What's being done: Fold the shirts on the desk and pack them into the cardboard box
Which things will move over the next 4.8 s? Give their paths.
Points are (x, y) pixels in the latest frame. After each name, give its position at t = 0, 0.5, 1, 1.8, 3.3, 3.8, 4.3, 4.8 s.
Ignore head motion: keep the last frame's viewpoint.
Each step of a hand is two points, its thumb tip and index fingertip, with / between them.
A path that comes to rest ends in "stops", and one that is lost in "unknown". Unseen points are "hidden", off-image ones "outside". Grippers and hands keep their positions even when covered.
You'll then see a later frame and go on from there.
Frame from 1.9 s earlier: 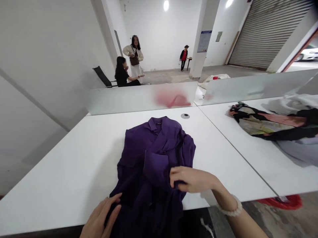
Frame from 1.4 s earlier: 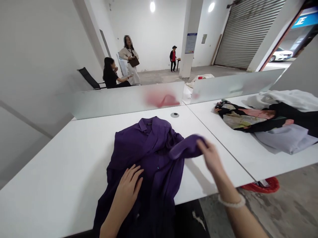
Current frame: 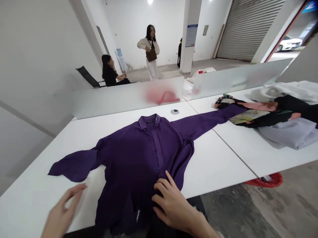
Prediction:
purple button-up shirt: (144, 167) (142, 173) (144, 171) (146, 167) (150, 177) (151, 178) (150, 165) (152, 159)
left hand: (82, 189)/(85, 188) (119, 212)/(121, 214) (158, 153)/(159, 147) (157, 144)/(157, 136) (150, 160)/(151, 149) (139, 142)/(141, 137) (146, 126)/(145, 122) (141, 120)/(146, 117)
right hand: (153, 212)/(151, 202) (183, 206)/(174, 207) (191, 152)/(190, 146) (184, 197)/(190, 172) (190, 147)/(186, 141) (176, 142)/(170, 137) (151, 127)/(150, 122) (152, 122)/(151, 118)

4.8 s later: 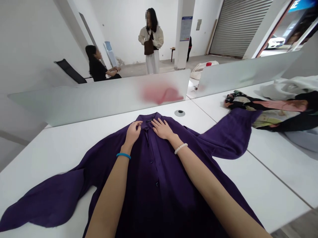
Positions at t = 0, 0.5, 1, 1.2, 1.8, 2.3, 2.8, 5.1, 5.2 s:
purple button-up shirt: (157, 177) (157, 177) (157, 177) (157, 177) (156, 177) (157, 177) (158, 180) (160, 186) (160, 185)
left hand: (139, 126)/(144, 122) (143, 128)/(147, 126) (142, 122)/(143, 120) (147, 126)/(147, 120) (150, 130)/(151, 125) (149, 131)/(151, 126) (156, 159)/(158, 147) unknown
right hand: (153, 128)/(152, 122) (154, 128)/(148, 123) (156, 124)/(152, 123) (156, 123)/(152, 122) (156, 122)/(154, 117) (152, 126)/(149, 124) (149, 129)/(148, 121) (177, 125)/(171, 120) (183, 125)/(177, 120)

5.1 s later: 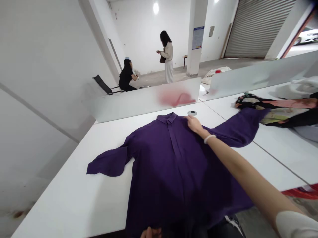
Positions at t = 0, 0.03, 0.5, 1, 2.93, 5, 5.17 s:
purple button-up shirt: (176, 169) (176, 168) (178, 167) (179, 166) (175, 165) (180, 166) (181, 164)
right hand: (190, 121)/(185, 118) (195, 121)/(190, 117) (255, 132)/(243, 129) (273, 131)/(271, 134) outside (209, 146)/(207, 144) (205, 165)/(200, 164)

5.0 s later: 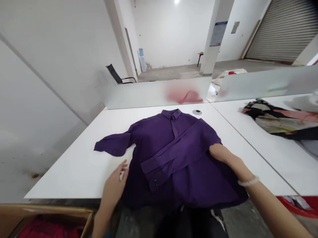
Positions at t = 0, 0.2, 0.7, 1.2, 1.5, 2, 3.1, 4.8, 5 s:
purple button-up shirt: (176, 157) (177, 155) (177, 156) (178, 155) (179, 156) (178, 157) (175, 160) (180, 170) (181, 153)
left hand: (129, 167)/(128, 159) (125, 156)/(120, 148) (96, 139)/(95, 138) (172, 184)/(177, 177) (151, 152)/(153, 150) (138, 141)/(141, 137) unknown
right hand: (207, 143)/(206, 142) (199, 158)/(195, 158) (163, 180)/(157, 169) (205, 152)/(187, 149) (203, 185)/(201, 162) (198, 203)/(185, 196) (241, 200)/(241, 196) (267, 143)/(242, 131) (198, 138)/(194, 129)

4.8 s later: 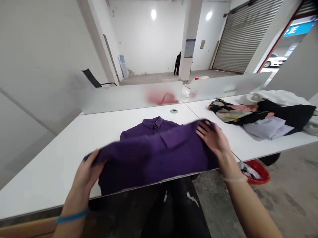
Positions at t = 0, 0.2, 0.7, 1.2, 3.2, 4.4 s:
purple button-up shirt: (155, 155) (158, 144) (155, 147) (155, 146) (165, 158) (143, 163)
left hand: (99, 144)/(106, 141) (135, 136)/(131, 129) (130, 160)/(130, 154) (129, 161)/(130, 156) (168, 156)/(168, 148) (138, 136)/(136, 133)
right hand: (214, 125)/(201, 120) (170, 129)/(169, 123) (181, 144)/(183, 135) (182, 144)/(183, 136) unknown

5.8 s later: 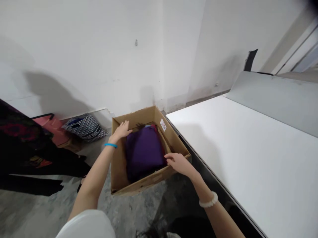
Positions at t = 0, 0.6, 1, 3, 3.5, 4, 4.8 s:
left hand: (135, 126)/(132, 121) (186, 160)/(189, 159) outside unknown
right hand: (167, 156)/(162, 150) (231, 185)/(222, 180) unknown

